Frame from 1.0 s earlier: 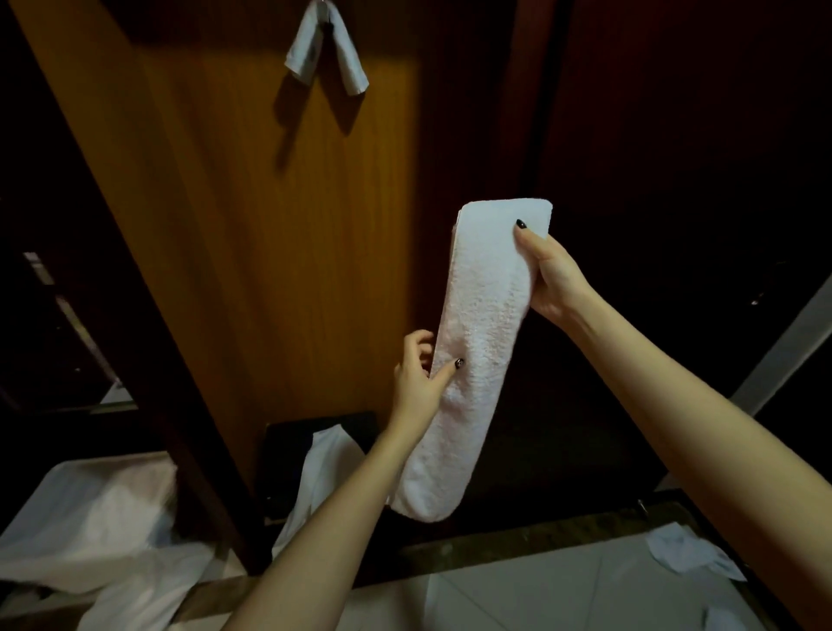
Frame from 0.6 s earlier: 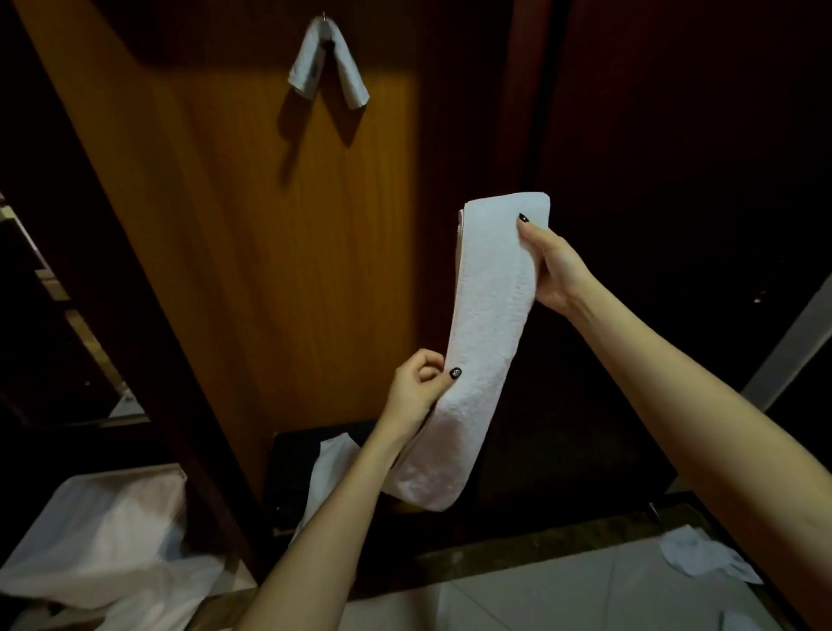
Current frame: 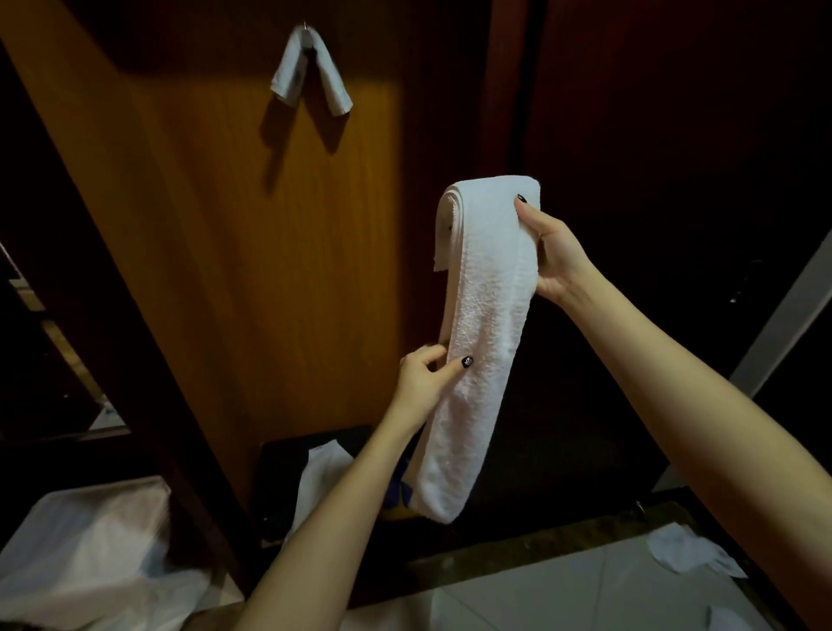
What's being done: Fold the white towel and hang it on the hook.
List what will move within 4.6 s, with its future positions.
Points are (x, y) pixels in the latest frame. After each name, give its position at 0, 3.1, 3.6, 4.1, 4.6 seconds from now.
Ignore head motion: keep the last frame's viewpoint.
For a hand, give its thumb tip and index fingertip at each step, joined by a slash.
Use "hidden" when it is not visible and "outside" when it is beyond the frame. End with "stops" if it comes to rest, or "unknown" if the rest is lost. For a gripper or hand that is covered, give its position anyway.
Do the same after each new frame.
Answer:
long white hand towel: (481, 338) (284, 28) (286, 106) (315, 132) (305, 124)
left hand: (469, 357)/(469, 363) (273, 25)/(275, 31) (290, 61)/(296, 69) (281, 64)/(272, 49) (285, 65)/(290, 63)
right hand: (506, 204)/(487, 214) (395, 91)/(398, 86) (364, 123)/(357, 125) (352, 91)/(354, 95) (339, 80)/(341, 89)

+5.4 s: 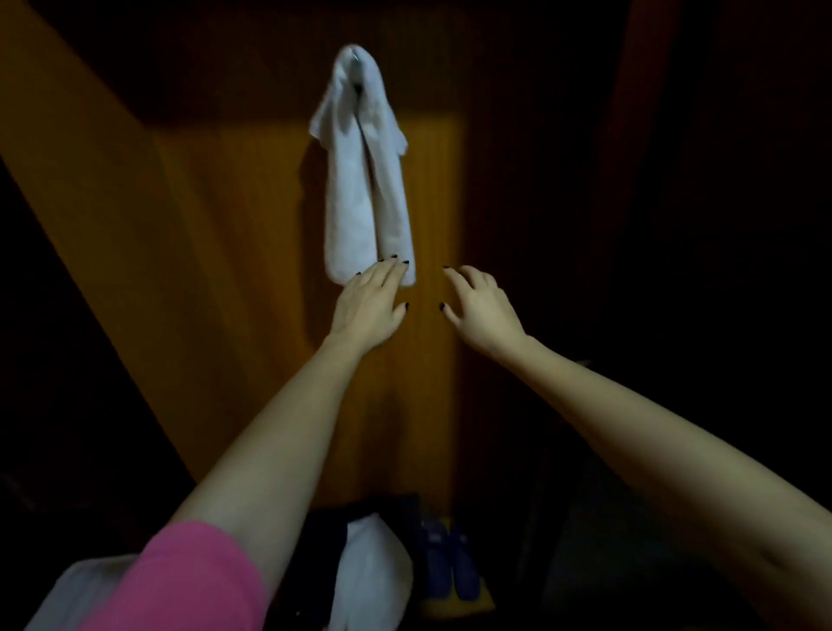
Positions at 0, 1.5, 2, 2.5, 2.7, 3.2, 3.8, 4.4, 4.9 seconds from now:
left hand: (404, 300)/(401, 257) outside outside outside outside outside outside outside (767, 406)/(771, 417)
right hand: (443, 303)/(450, 264) outside outside outside outside outside outside outside outside

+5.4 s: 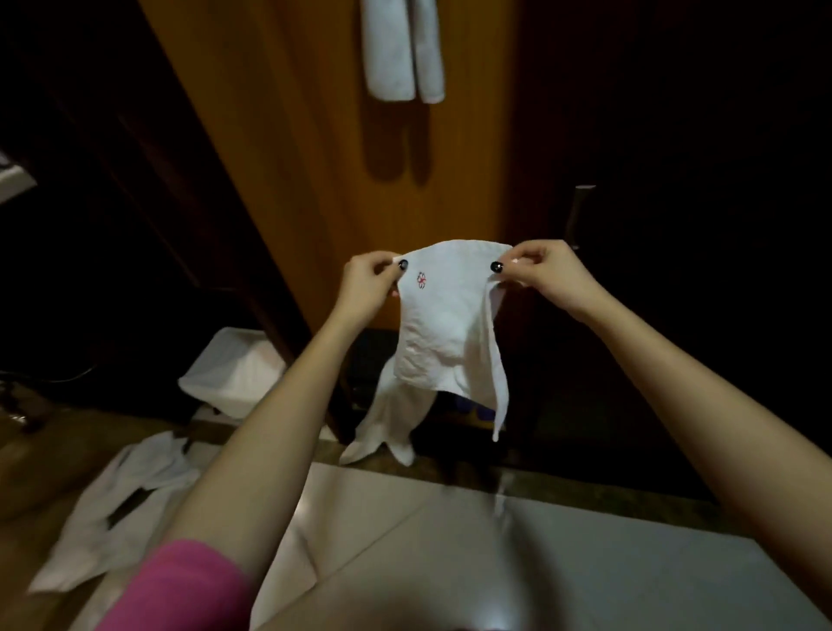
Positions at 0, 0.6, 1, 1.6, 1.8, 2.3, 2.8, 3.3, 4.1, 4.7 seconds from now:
white washcloth with red flower: (450, 323) (313, 340) (337, 331) (350, 313) (363, 314) (357, 288) (353, 328) (346, 316) (340, 288) (343, 304)
left hand: (401, 264)/(408, 266) (289, 259)/(293, 256) (312, 255)/(319, 244) (307, 246)/(301, 225) (308, 243)/(305, 230) (295, 204)/(297, 203) (307, 219)/(317, 218) (310, 229)/(337, 224) (317, 220)/(307, 194) (314, 212)/(319, 190)
right hand: (499, 273)/(500, 272) (303, 258)/(299, 262) (321, 242)/(325, 252) (375, 265)/(410, 273) (367, 232)/(399, 234) (367, 210)/(379, 215) (333, 236)/(327, 234) (325, 249)/(322, 238) (357, 217)/(365, 198) (367, 213)/(357, 212)

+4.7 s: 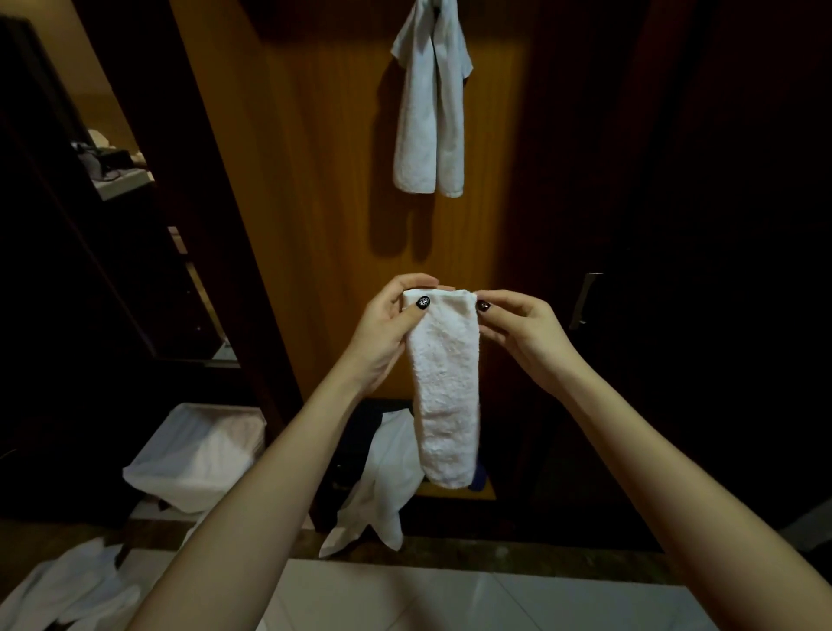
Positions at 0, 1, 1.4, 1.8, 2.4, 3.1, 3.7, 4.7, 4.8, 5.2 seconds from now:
white washcloth with red flower: (445, 385) (443, 414) (466, 424) (451, 413) (454, 415) (459, 414) (464, 409) (435, 405) (438, 397) (445, 396)
left hand: (433, 303)/(439, 283) (432, 316)/(446, 297) (430, 312)/(437, 318) (437, 327)/(434, 327) (433, 334)/(427, 334) (436, 338)/(431, 328) (452, 332)/(433, 343) (404, 335)/(403, 319) (405, 330)/(410, 321) (421, 338)/(448, 321)
right hand: (478, 303)/(464, 301) (457, 320)/(446, 311) (469, 313)/(462, 317) (465, 326)/(455, 324) (455, 336)/(458, 331) (461, 326)/(459, 305) (476, 303)/(468, 300) (452, 342)/(435, 337) (454, 340)/(435, 334) (455, 344)/(459, 332)

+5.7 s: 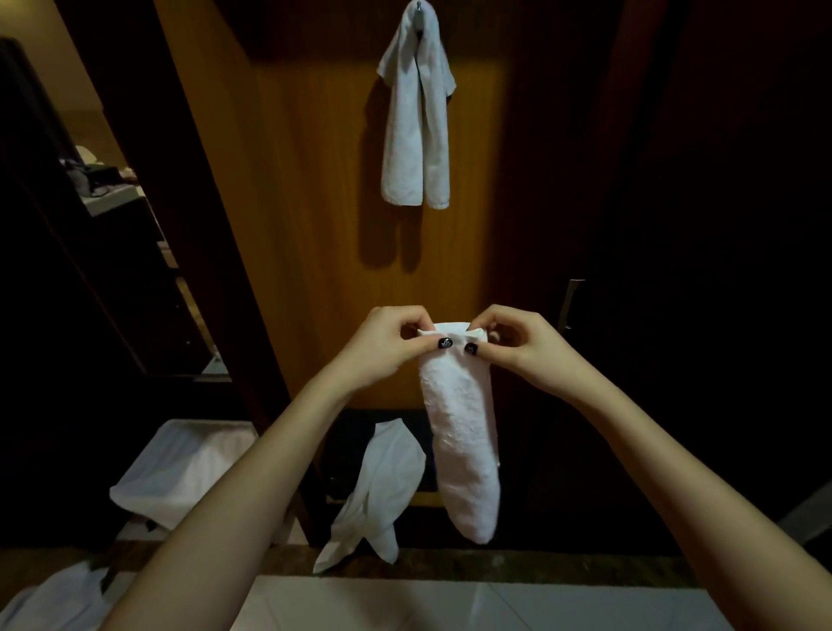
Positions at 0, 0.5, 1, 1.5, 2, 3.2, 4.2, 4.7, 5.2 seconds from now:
white washcloth with red flower: (462, 427) (452, 379) (457, 324) (447, 322) (435, 318) (389, 310) (390, 309) (411, 322) (395, 291)
left hand: (446, 339)/(436, 345) (462, 308)/(460, 291) (423, 225)/(420, 221) (400, 211)/(395, 211) (373, 223)/(370, 221) (322, 228)/(325, 232) (334, 230)/(326, 233) (333, 267)/(323, 269) (311, 271)/(308, 267)
right hand: (467, 346)/(466, 342) (463, 286)/(464, 257) (466, 316)/(476, 291) (467, 361)/(475, 356) (504, 355)/(494, 379) (467, 352)/(461, 357) (459, 356)/(460, 362) (504, 349)/(493, 336) (497, 302)/(478, 284)

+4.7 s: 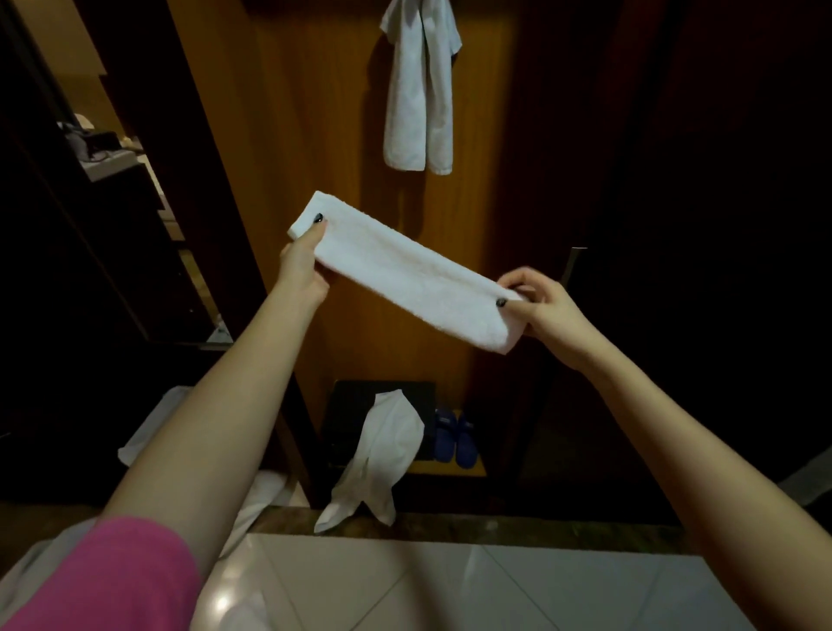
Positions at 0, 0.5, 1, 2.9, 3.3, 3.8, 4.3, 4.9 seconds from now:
white washcloth with red flower: (408, 275) (394, 245) (391, 65) outside outside outside outside hidden
left hand: (332, 223)/(322, 228) (310, 229)/(308, 226) (305, 87)/(286, 41) outside outside outside (425, 148)/(433, 118) (609, 487)/(638, 465)
right hand: (501, 306)/(490, 293) (495, 261)/(477, 241) (499, 70)/(483, 48) outside outside outside (459, 175)/(468, 152) (651, 601)/(672, 582)

